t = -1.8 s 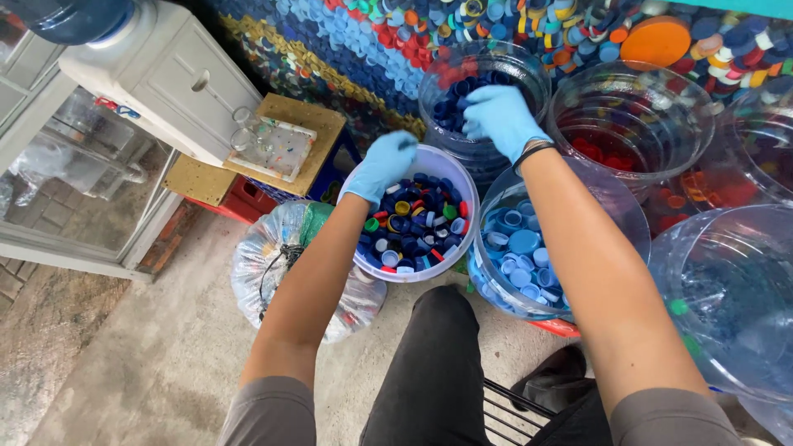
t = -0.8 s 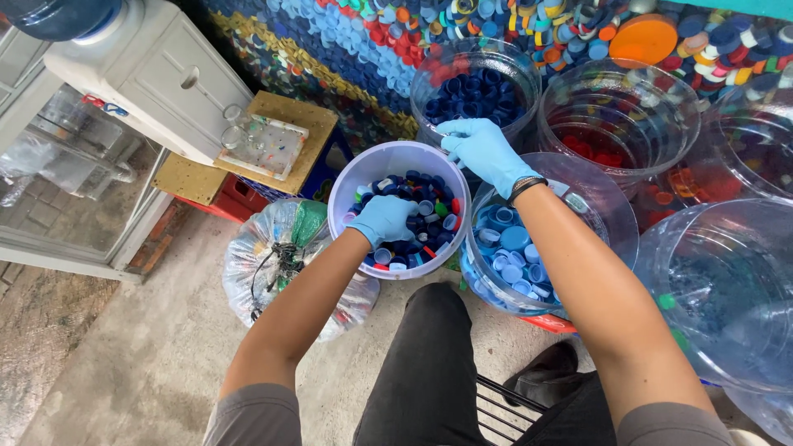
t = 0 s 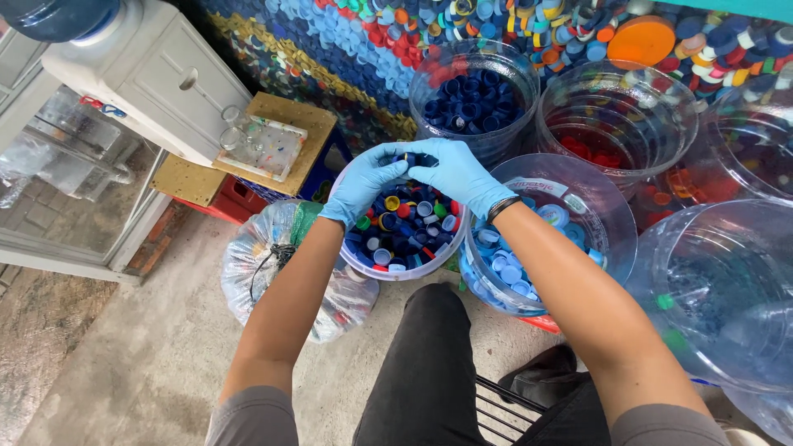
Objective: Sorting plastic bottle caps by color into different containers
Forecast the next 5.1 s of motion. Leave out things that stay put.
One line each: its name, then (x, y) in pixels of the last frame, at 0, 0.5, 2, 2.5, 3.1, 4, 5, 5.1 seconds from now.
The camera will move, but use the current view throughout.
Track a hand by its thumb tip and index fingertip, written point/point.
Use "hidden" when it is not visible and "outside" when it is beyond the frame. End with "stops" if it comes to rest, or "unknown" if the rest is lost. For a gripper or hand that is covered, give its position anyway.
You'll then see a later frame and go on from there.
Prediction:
handful of dark blue bottle caps: (410, 160) (433, 151) hidden (415, 172) (432, 139) hidden hidden hidden
left hand: (414, 162)/(412, 146) (398, 169)/(399, 163) (405, 191)/(405, 178) (413, 182)/(409, 168) (413, 163)/(401, 140) (430, 226)/(434, 214) (427, 181)/(428, 167) (424, 181)/(423, 168)
right hand: (402, 174)/(400, 147) (425, 163)/(421, 138) (417, 174)/(414, 148) (404, 186)/(398, 155) (428, 146)/(422, 127) (442, 171)/(434, 159) (414, 210)/(405, 157) (414, 211)/(402, 160)

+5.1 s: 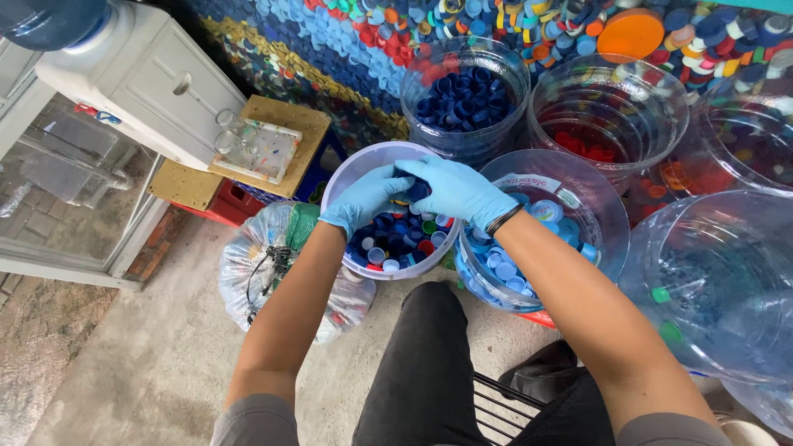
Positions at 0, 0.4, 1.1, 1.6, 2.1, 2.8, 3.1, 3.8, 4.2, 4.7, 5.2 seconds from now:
handful of dark blue bottle caps: (413, 187) (408, 185) (437, 129) hidden hidden hidden hidden hidden hidden hidden hidden
handful of dark blue bottle caps: hidden hidden hidden hidden (385, 195) hidden hidden (397, 190) (416, 162) hidden hidden
left hand: (417, 181)/(416, 167) (406, 181)/(407, 171) (418, 145)/(409, 139) (372, 210)/(394, 190) (379, 205)/(388, 184) (404, 223)/(399, 205) (402, 211)/(407, 205) (393, 185)/(401, 177) (383, 200)/(385, 197) (368, 242)/(362, 243) (392, 188)/(387, 182)
right hand: (407, 211)/(393, 161) (388, 198)/(377, 162) (429, 136)/(424, 124) (457, 119)/(460, 90) (420, 170)/(417, 147) (409, 192)/(402, 177) (408, 197)/(400, 183) (379, 205)/(380, 175) (408, 178)/(410, 168) (461, 112)/(471, 84) (382, 214)/(373, 168)

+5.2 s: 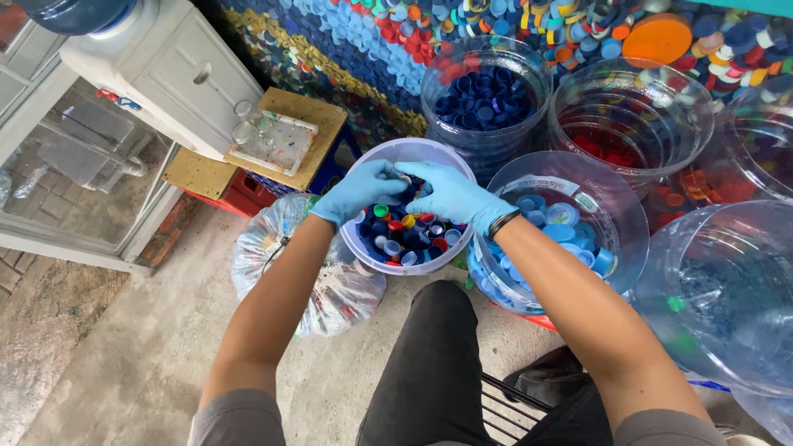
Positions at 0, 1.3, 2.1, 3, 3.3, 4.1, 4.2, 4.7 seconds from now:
handful of dark blue bottle caps: hidden hidden hidden hidden (398, 240) (407, 193) (411, 181) (469, 115)
left hand: (411, 183)/(406, 177) (396, 259)/(388, 251) (396, 257)/(388, 244) (386, 266)/(392, 246) (398, 273)/(403, 244) (410, 190)/(404, 179) (408, 173)/(404, 164) (407, 182)/(401, 167)
right hand: (400, 208)/(393, 163) (414, 239)/(415, 238) (413, 245)/(418, 238) (409, 254)/(408, 243) (405, 246)/(406, 237) (408, 184)/(402, 177) (411, 169)/(409, 167) (453, 124)/(471, 98)

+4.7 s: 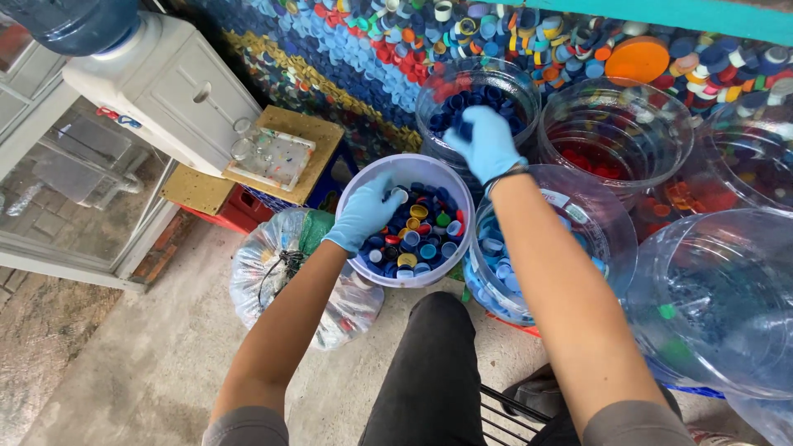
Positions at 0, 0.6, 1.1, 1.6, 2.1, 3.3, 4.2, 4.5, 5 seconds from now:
handful of dark blue bottle caps: hidden hidden (395, 197) (377, 208) (369, 207) (373, 207) (384, 208) stops
left hand: (403, 193)/(397, 178) (395, 216)/(390, 204) (397, 204)/(397, 196) (373, 211)/(376, 203) (370, 206)/(371, 191) (367, 211)/(374, 199) (375, 208)/(375, 193) (380, 212)/(375, 189) (388, 217)/(382, 192)
right hand: (446, 137)/(463, 113) (419, 177)/(415, 172) (406, 213)/(403, 187) (400, 229)/(385, 211) (388, 226)/(382, 209) (392, 239)/(388, 224) (387, 179)/(401, 183) (388, 178)/(399, 182) (382, 183)/(388, 187)

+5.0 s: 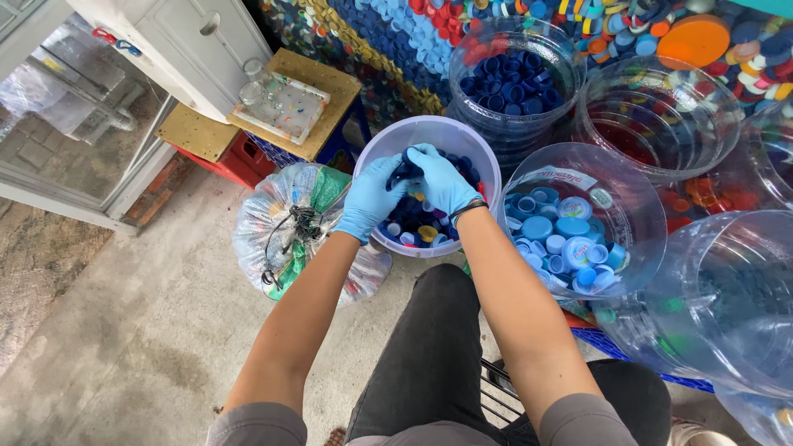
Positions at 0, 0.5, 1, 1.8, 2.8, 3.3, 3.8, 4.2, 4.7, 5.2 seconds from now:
handful of dark blue bottle caps: (406, 170) (429, 146) hidden hidden hidden hidden hidden hidden hidden hidden
handful of dark blue bottle caps: hidden hidden hidden hidden (451, 165) hidden hidden hidden (455, 172) (486, 115)
left hand: (409, 182)/(407, 154) (413, 148)/(402, 115) (412, 219)/(419, 198) (393, 225)/(408, 203) (455, 174)/(457, 148) (436, 242)/(427, 209) (419, 205)/(420, 193) (424, 197)/(424, 185) (470, 183)/(475, 161) (413, 157)/(419, 149)
right hand: (409, 144)/(414, 149) (429, 120)/(433, 117) (586, 25)/(583, 51) (432, 151)/(433, 140) (462, 135)/(441, 146) (426, 172)/(429, 170) (446, 166)/(443, 171) (450, 160)/(448, 167) (477, 140)/(467, 158) (531, 99)/(495, 91)

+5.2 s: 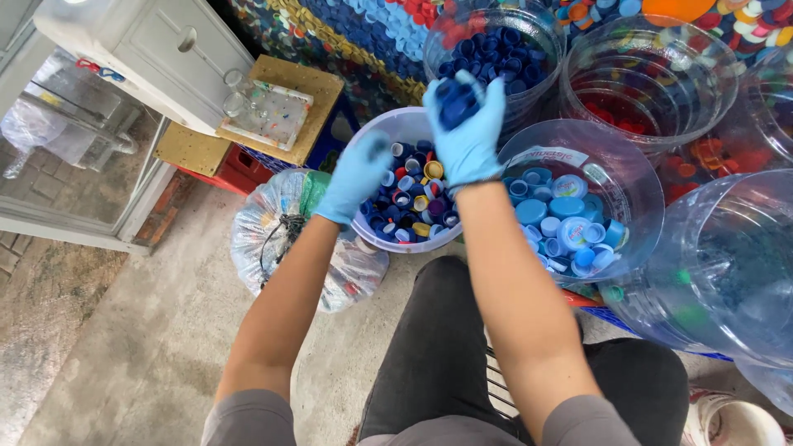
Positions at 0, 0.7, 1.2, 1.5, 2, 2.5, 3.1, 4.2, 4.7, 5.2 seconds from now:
left hand: (388, 154)/(395, 145) (410, 208)/(415, 206) (424, 172)/(418, 147) (412, 148)/(403, 108) (429, 215)/(439, 167) (428, 194)/(429, 181) (421, 209)/(418, 206) (430, 225)/(421, 213) (401, 204)/(391, 193) (424, 164)/(407, 154)
right hand: (501, 80)/(462, 77) (545, 20)/(532, 31) (416, 139)/(412, 153) (413, 141)/(413, 143) (523, 41)/(524, 57) (428, 176)/(431, 183) (440, 203)/(442, 190) (427, 210)/(431, 197) (417, 158)/(419, 152) (475, 74)/(477, 60)

